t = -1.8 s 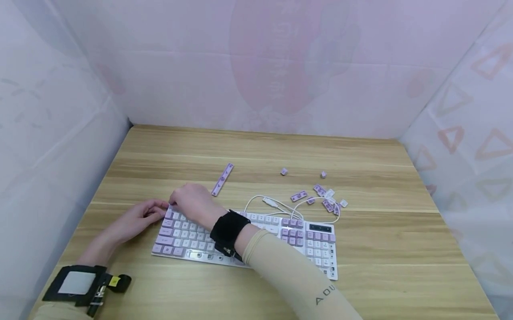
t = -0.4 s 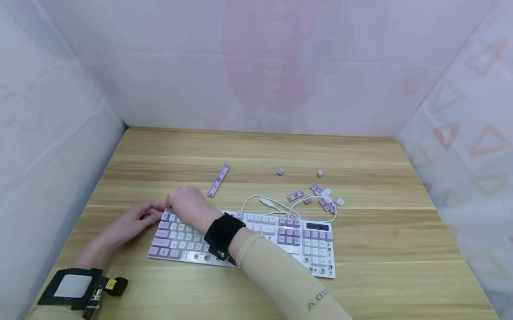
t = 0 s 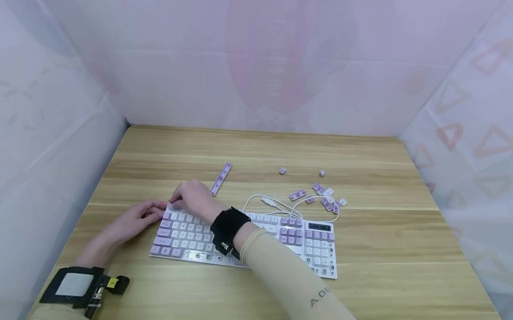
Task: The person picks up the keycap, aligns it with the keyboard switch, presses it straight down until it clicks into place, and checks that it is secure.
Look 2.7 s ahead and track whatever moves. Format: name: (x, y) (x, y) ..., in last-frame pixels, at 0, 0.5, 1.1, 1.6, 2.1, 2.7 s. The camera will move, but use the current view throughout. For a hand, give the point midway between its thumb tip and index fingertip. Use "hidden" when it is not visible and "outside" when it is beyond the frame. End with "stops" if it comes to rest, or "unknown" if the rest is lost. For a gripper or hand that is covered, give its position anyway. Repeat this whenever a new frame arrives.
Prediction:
right hand: (164, 204) (164, 205) (164, 209) (160, 213) (164, 216) unknown

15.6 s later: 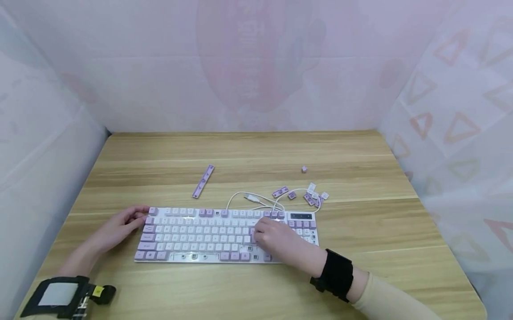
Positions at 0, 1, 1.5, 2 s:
long purple Shift keycap: (280, 192) (280, 191) (282, 181) hidden
right hand: (249, 239) (271, 190) (274, 178) unknown

